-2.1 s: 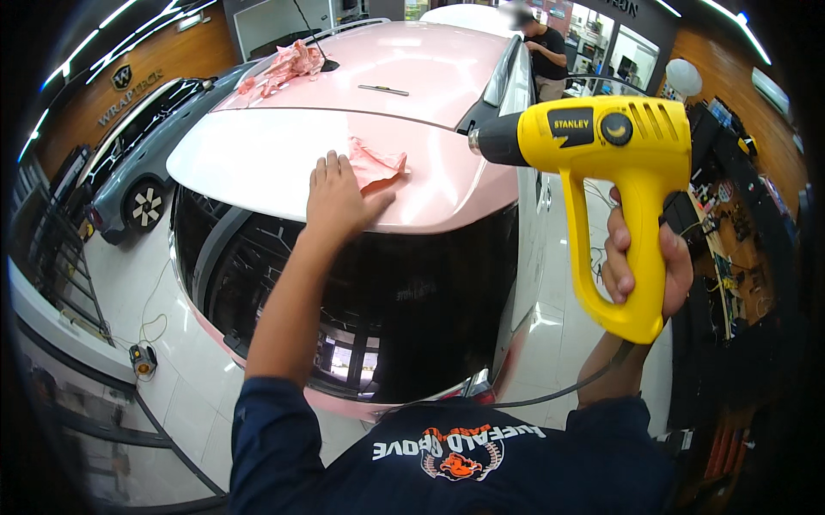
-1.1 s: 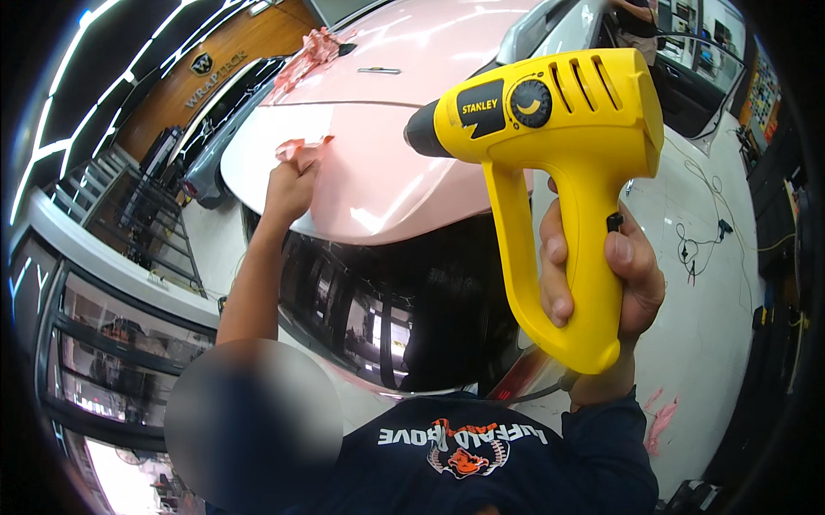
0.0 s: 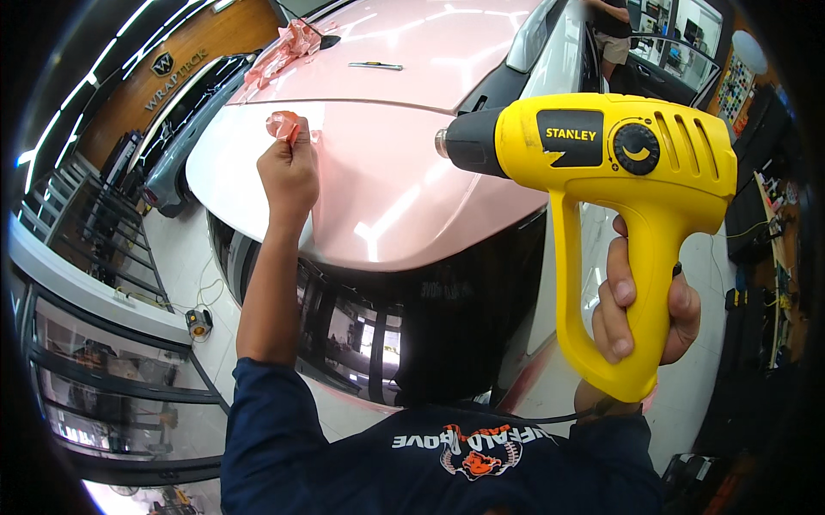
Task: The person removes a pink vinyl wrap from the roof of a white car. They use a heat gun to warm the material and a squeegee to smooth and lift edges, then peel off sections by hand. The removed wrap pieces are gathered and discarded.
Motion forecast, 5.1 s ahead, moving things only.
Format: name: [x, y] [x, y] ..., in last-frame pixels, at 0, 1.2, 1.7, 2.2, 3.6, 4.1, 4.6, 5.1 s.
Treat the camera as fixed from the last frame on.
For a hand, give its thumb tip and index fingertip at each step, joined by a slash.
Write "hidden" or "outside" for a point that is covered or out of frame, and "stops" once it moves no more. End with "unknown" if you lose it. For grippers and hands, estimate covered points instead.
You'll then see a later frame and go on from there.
yellow Stanley heat gun: [619, 174] [392, 51] [356, 46] [331, 48] hidden [457, 52] [362, 125] [191, 52]
peeled sheet of pink vinyl wrap: [290, 130] [320, 159] [340, 142] [339, 152] [351, 109] [372, 141] [337, 158] [306, 165]
left hand: [303, 123]/[311, 153] [282, 154]/[291, 154] [294, 149]/[303, 149] [291, 156]/[302, 150] [308, 135]/[320, 142] [335, 153]/[338, 147] [289, 157]/[299, 156] [285, 162]/[292, 164]
right hand: [694, 283]/[624, 217] [432, 42]/[386, 82] [361, 13]/[343, 73] [297, 27]/[313, 89] unknown

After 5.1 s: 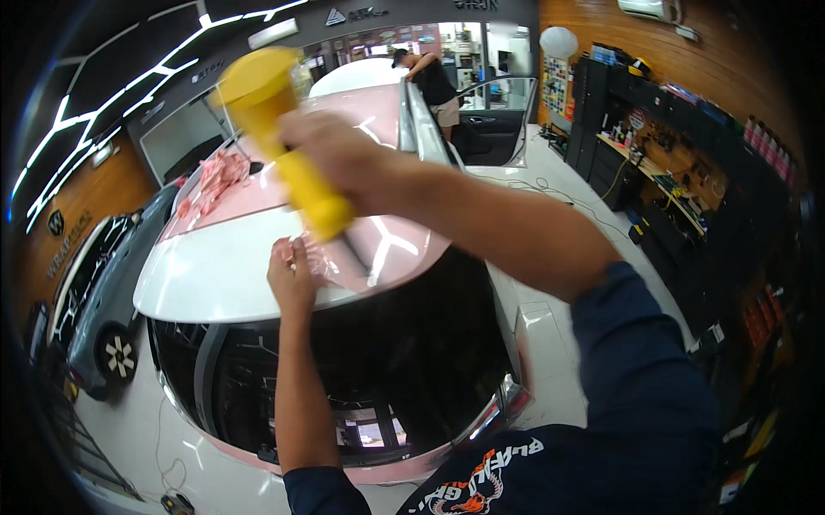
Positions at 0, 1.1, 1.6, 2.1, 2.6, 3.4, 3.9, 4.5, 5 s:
yellow Stanley heat gun: [277, 116] [227, 230] stops
peeled sheet of pink vinyl wrap: [303, 255] [303, 284] [304, 274] [294, 271] [300, 274] [300, 268] [320, 294] [340, 275] [352, 315]
left hand: [310, 237]/[309, 243] [311, 424]/[316, 421] [302, 353]/[299, 345] [350, 263]/[325, 266] [346, 257]/[338, 255] [353, 279]/[343, 276] [357, 279]/[350, 277] [377, 247]/[364, 263] [379, 294]/[368, 296]
right hand: [299, 127]/[294, 142] [233, 266]/[233, 253] [324, 249]/[316, 246] [309, 241]/[309, 241] [312, 238]/[316, 235] [339, 234]/[313, 219] [351, 269]/[351, 267] [355, 242]/[354, 241] [360, 277]/[358, 273]

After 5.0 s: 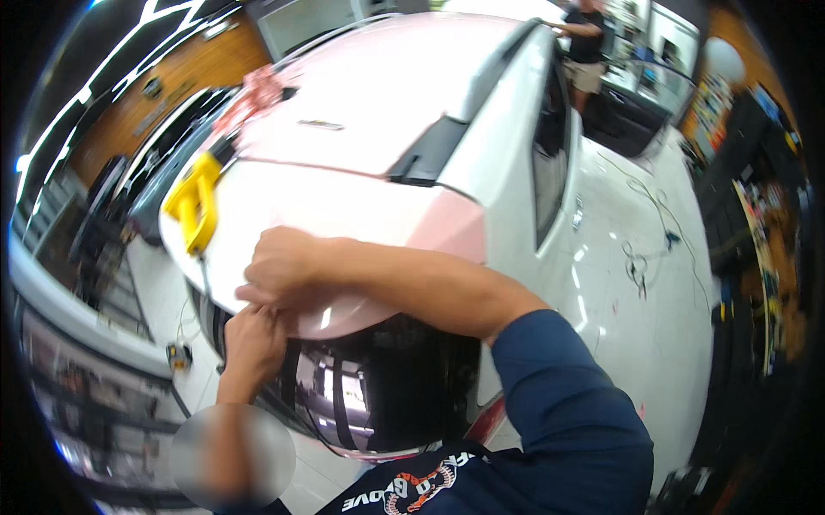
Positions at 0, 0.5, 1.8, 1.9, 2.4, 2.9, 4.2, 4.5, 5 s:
peeled sheet of pink vinyl wrap: [277, 309] [296, 282] [294, 255] [290, 258] [337, 263] [333, 259] [315, 264] [312, 269] [351, 273]
left hand: [279, 315]/[276, 308] [299, 273]/[297, 288] [250, 226]/[259, 221] [264, 213]/[256, 221] [298, 209]/[298, 213] [286, 203]/[291, 205] [286, 204]/[290, 200] [284, 207]/[289, 212] [329, 203]/[325, 197]
right hand: [253, 296]/[269, 283] [238, 245]/[257, 248] [288, 200]/[273, 202] [286, 202]/[277, 204] [288, 189]/[282, 192] [281, 179]/[285, 176] [291, 185]/[276, 188] [288, 187]/[279, 195] [286, 156]/[312, 148]

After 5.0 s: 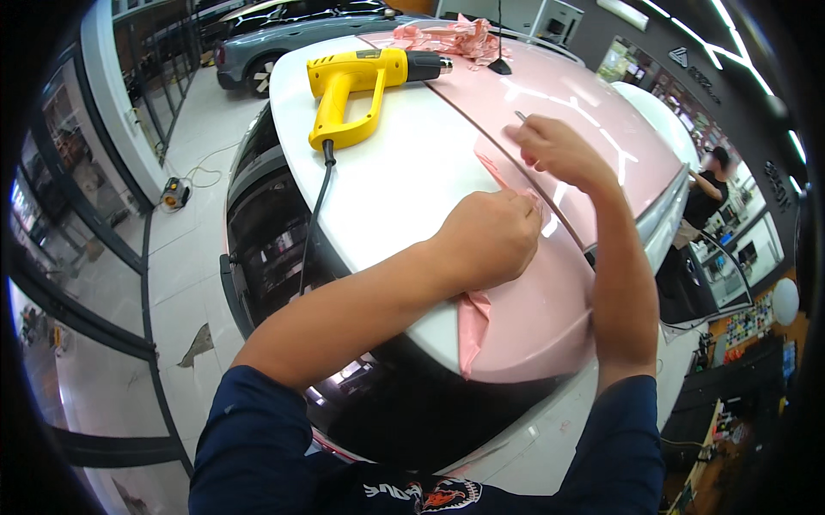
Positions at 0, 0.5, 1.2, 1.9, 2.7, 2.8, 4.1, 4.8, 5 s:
peeled sheet of pink vinyl wrap: [480, 299] [510, 321] [524, 266] [532, 275] [526, 279] [526, 277] [490, 233] [535, 224] [510, 214]
left hand: [529, 232]/[526, 220] [546, 241]/[536, 236] [399, 80]/[396, 86] [404, 103]/[401, 104] [404, 103]/[399, 108] [403, 102]/[398, 109] [491, 225]/[476, 199] [507, 225]/[507, 230] [505, 225]/[496, 235]
right hand: [506, 141]/[523, 152] [498, 166]/[509, 170] [490, 162]/[507, 175] [497, 148]/[515, 168] [519, 138]/[526, 153] [524, 138]/[529, 153] [625, 152]/[603, 165] [593, 217]/[610, 195] [528, 234]/[540, 191]

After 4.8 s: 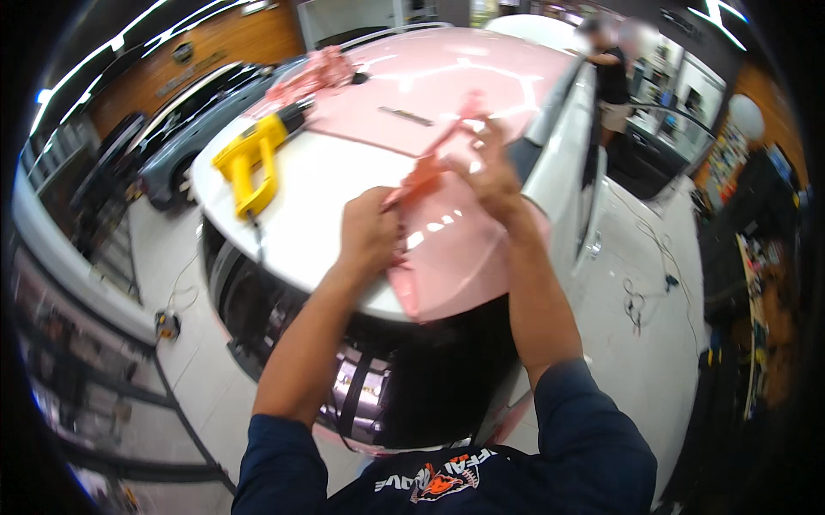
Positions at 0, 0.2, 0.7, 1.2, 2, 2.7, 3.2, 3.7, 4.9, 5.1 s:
peeled sheet of pink vinyl wrap: [415, 184] [396, 189] [404, 219] [386, 232] [424, 261] [444, 250] [432, 225] [426, 259] [404, 247] [410, 258]
left hand: [396, 197]/[401, 201] [393, 198]/[394, 210] [410, 222]/[407, 207] [358, 188]/[332, 174] [359, 184]/[331, 171] [412, 282]/[412, 274] [410, 285]/[405, 286] [354, 160]/[348, 165] [411, 160]/[386, 141] [410, 155]/[387, 142]
right hand: [453, 151]/[464, 126] [421, 195]/[411, 158] [406, 219]/[396, 188] [389, 172]/[392, 193] [471, 230]/[462, 242] [488, 214]/[468, 235] [615, 194]/[603, 170] [445, 218]/[423, 208] [470, 249]/[475, 256] [481, 264]/[478, 254]

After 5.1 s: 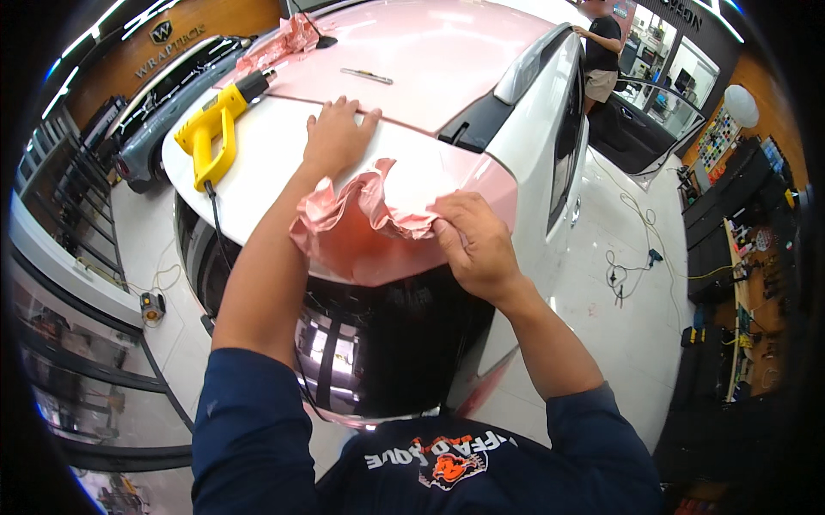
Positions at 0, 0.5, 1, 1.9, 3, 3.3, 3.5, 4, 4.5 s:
yellow Stanley heat gun: [213, 126] [213, 126] [213, 126] [213, 126] [213, 118] [195, 116] [171, 136] [350, 401] outside
peeled sheet of pink vinyl wrap: [363, 216] [395, 215] [443, 211] [526, 175] [349, 206] [350, 203] [356, 202] [363, 200] [363, 200]
left hand: [375, 115]/[353, 103] [365, 250]/[338, 258] [435, 258]/[427, 248] [557, 236]/[512, 217] [247, 135]/[239, 125] [213, 135]/[209, 118] [164, 163]/[163, 149] [270, 438]/[273, 412] [388, 486]/[387, 479]
right hand: [440, 222]/[437, 212] [431, 270]/[446, 243] [465, 243]/[475, 216] [476, 244]/[479, 222] [370, 241]/[382, 211] [369, 237]/[381, 209] [369, 232]/[383, 206] [345, 446]/[322, 408] outside/[529, 502]

